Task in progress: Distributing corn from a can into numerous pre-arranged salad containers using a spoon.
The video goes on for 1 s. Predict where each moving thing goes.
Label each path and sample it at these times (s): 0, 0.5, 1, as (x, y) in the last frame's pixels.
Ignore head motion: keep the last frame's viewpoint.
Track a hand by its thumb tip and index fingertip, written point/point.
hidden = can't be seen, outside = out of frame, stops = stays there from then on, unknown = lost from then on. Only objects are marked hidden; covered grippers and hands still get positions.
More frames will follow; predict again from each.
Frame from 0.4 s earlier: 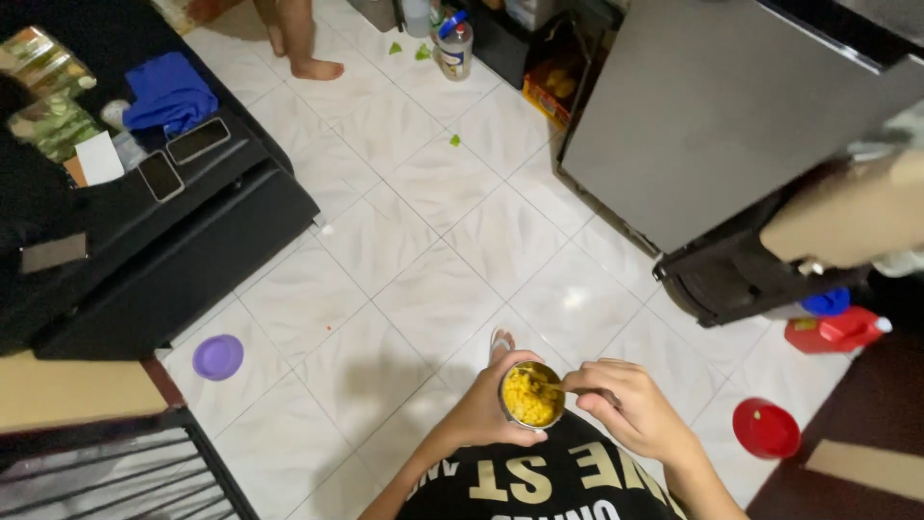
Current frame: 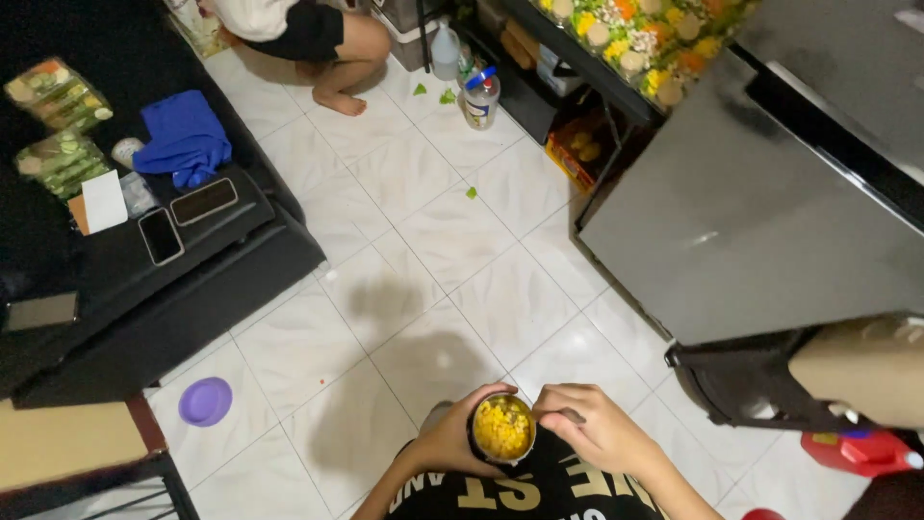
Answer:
open can of corn: (502, 429) (439, 190) (456, 25)
metal spoon: (537, 413) (443, 139) outside
left hand: (506, 475)/(513, 390) (441, 211)/(447, 166) (453, 44)/(461, 12)
right hand: (542, 414)/(539, 425) (452, 137)/(451, 153) outside

